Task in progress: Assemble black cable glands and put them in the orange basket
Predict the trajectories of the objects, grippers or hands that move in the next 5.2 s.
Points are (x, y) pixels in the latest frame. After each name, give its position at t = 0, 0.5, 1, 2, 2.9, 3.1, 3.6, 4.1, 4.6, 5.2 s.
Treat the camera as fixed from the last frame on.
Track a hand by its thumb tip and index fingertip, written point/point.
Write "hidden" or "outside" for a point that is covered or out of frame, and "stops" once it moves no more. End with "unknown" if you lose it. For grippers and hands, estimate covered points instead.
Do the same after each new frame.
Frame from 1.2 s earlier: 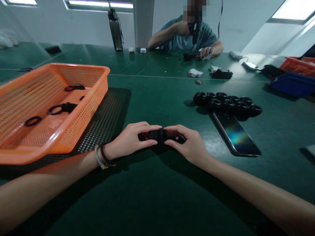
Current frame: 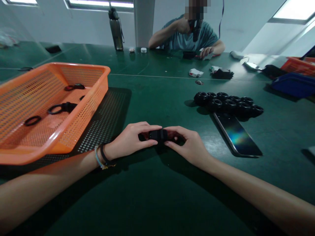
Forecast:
left hand: (157, 142)/(162, 129) (157, 142)/(162, 128) (156, 142)/(162, 129) (156, 141)/(162, 128) (156, 141)/(161, 131) (155, 141)/(161, 131) (156, 142)/(161, 131) (155, 142)/(161, 131) (157, 144)/(146, 137) (156, 144)/(144, 138)

